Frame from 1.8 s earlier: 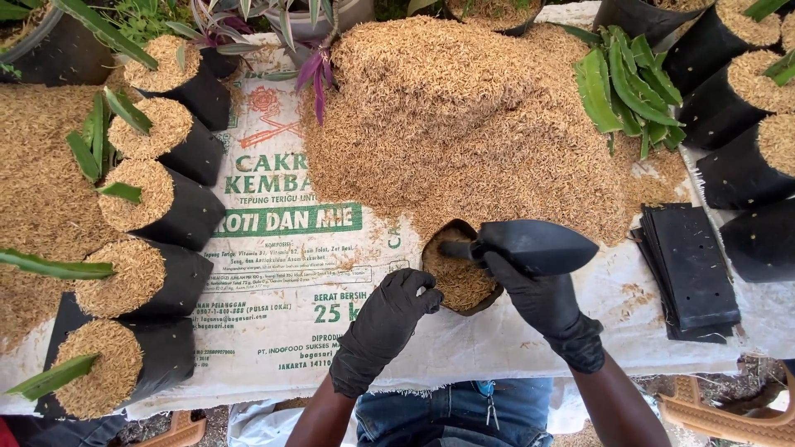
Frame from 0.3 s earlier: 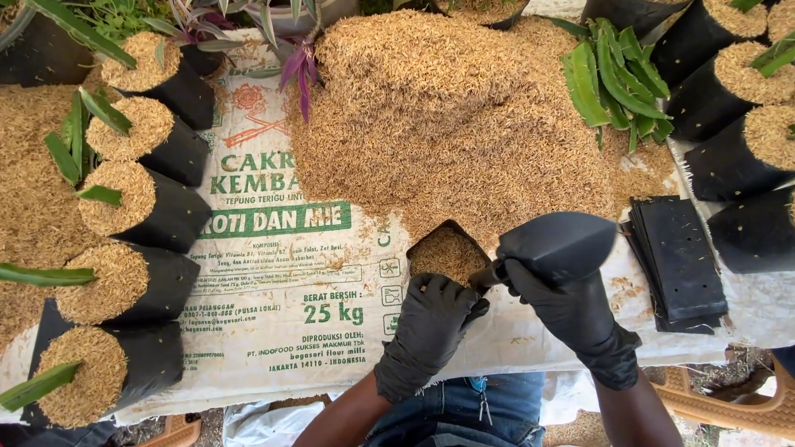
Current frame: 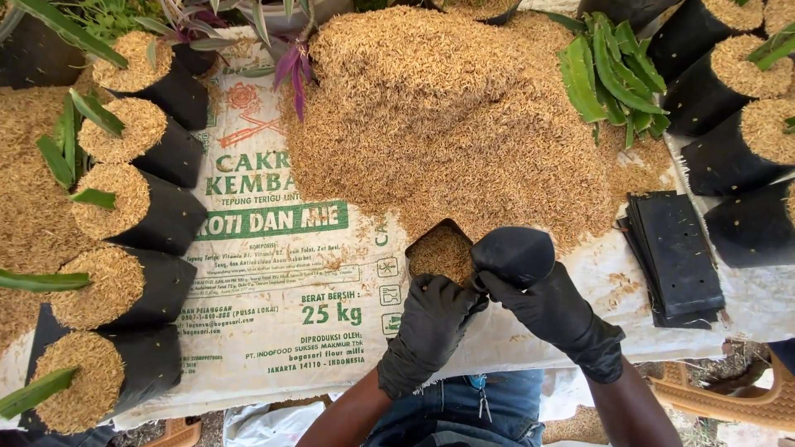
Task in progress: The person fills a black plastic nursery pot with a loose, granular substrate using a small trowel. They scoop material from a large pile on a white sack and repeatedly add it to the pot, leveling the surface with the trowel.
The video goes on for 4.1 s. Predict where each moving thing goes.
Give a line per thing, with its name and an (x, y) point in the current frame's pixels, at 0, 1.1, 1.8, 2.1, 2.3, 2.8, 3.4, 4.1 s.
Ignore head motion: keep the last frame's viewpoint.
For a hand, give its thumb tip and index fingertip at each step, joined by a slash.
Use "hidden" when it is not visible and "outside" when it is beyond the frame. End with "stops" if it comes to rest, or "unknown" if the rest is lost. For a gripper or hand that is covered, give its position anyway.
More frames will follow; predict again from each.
small black trowel: (509, 258) (498, 266) (484, 262) (522, 247) (487, 258) (474, 251) (484, 232) (533, 229)
left hand: (479, 305)/(470, 294) (440, 307)/(447, 310) (428, 311)/(414, 304) (429, 281)/(396, 279) (412, 273)/(397, 288) (409, 262)/(399, 276) (416, 251)/(401, 264) (417, 250)/(401, 260)
right hand: (484, 281)/(483, 255) (470, 288)/(476, 265) (442, 272)/(451, 272) (478, 252)/(482, 262) (446, 275)/(451, 254) (438, 266)/(444, 245) (443, 243)/(450, 234) (494, 238)/(501, 228)

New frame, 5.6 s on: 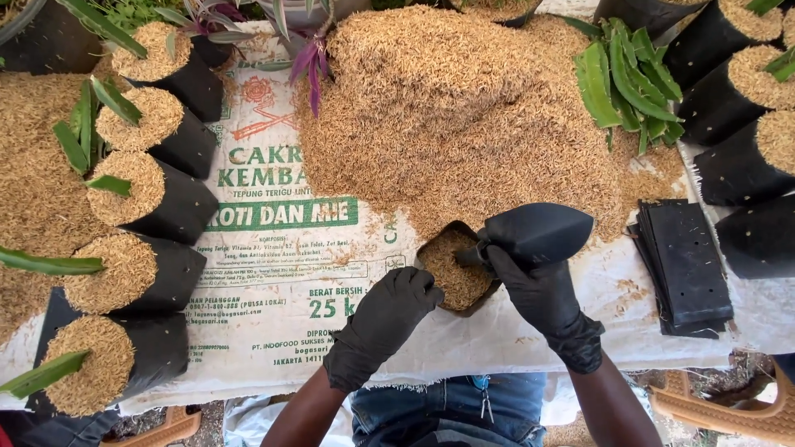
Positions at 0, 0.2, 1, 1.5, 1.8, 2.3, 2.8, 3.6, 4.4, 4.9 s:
small black trowel: (527, 236) (523, 243) (571, 265) (552, 264) (543, 258) (520, 218) (555, 249) (504, 279) (547, 200) (523, 243)
left hand: (433, 291)/(428, 294) (431, 291)/(429, 292) (442, 313)/(441, 296) (423, 301)/(436, 292) (424, 305)/(438, 293) (410, 295)/(428, 289) (402, 290)/(422, 290) (417, 293)/(421, 280) (426, 296)/(428, 285) (429, 301)/(425, 297)
right hand: (483, 246)/(493, 232) (482, 264)/(491, 248) (569, 257)/(553, 267) (569, 297)/(558, 301) (566, 280)/(559, 271) (535, 233)/(539, 214) (574, 271)/(570, 240) (551, 312)/(541, 271) (538, 250)/(529, 230) (489, 253)/(484, 241)

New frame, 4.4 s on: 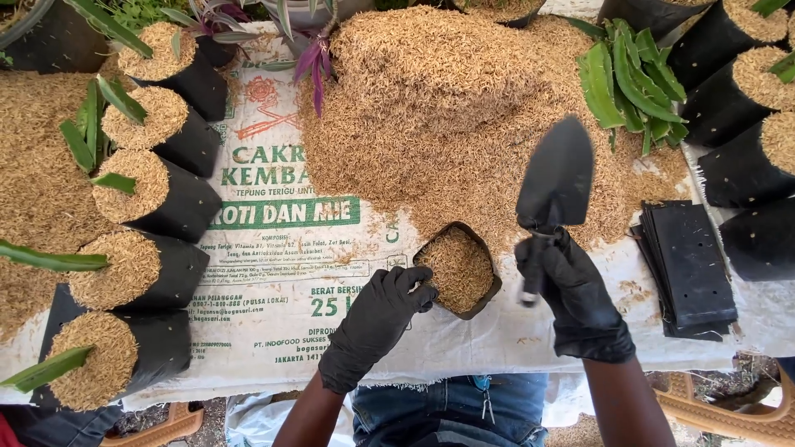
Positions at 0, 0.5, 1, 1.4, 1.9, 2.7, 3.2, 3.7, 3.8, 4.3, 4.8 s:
small black trowel: (550, 201) (526, 244) (519, 257) (521, 255) (518, 249) (542, 233) (585, 236) (561, 273) (559, 282) (547, 235) (554, 244)
black plastic nursery pot: (457, 269) (457, 270) (454, 271) (457, 268) (458, 269) (461, 269) (460, 271) (456, 271) (457, 271) (459, 251) (461, 251)
left hand: (428, 296)/(430, 285) (431, 301)/(427, 297) (435, 301)/(429, 295) (437, 302)/(429, 297) (439, 302)/(435, 294) (424, 299)/(436, 293) (439, 344)/(436, 332) (465, 356)/(467, 320) (469, 351)/(471, 314) (473, 327)/(473, 294) (463, 316)/(467, 304)
right hand: (541, 251)/(532, 231) (491, 254)/(487, 242) (481, 273)/(485, 274) (469, 252)/(480, 239) (467, 265)/(476, 252) (502, 245)/(498, 235) (574, 240)/(552, 230) (571, 312)/(564, 304) (577, 327)/(572, 312) (545, 259)/(557, 236) (678, 119)/(697, 115)

